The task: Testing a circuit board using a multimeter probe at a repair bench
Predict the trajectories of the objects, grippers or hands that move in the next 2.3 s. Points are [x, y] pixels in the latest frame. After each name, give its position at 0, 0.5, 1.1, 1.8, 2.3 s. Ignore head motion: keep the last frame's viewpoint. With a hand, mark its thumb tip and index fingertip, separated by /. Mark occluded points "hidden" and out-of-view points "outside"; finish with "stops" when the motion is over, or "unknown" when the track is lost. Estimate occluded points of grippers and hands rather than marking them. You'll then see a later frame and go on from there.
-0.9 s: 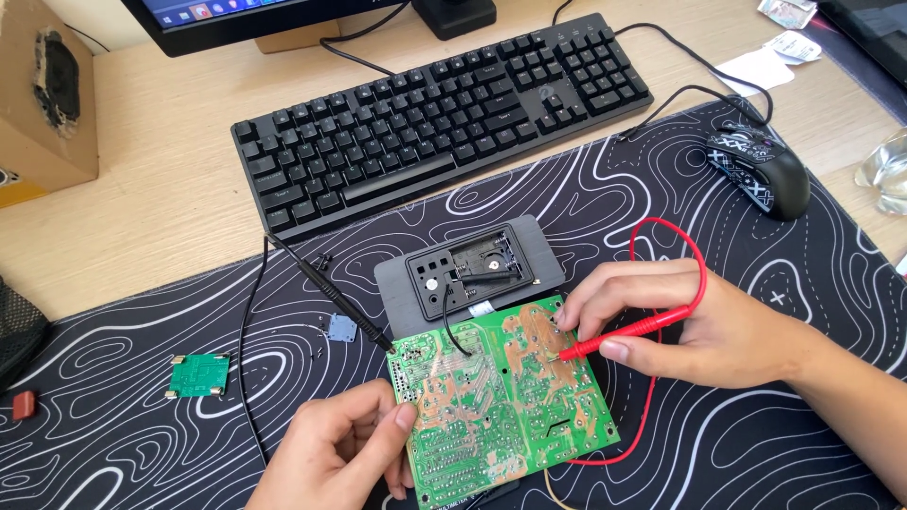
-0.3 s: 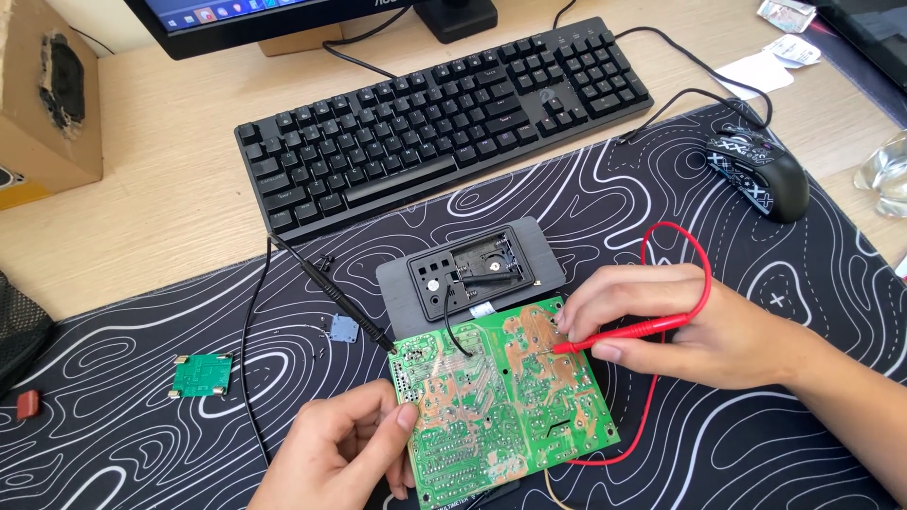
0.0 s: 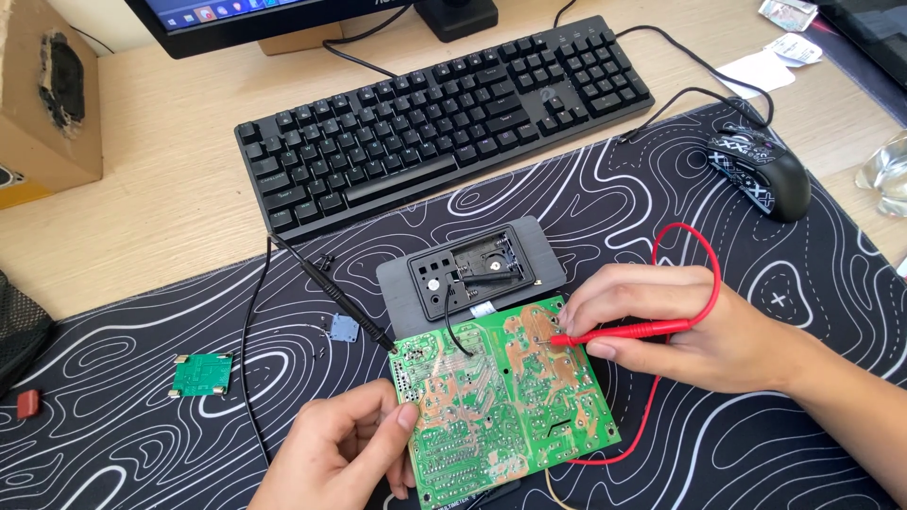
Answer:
red multimeter probe: [621, 333] [616, 358] [618, 364] [602, 373] [599, 361]
right hand: [595, 353]/[567, 338] [592, 380]/[565, 369] [598, 388]/[569, 377] [590, 394]/[551, 383] [585, 382]/[554, 372]

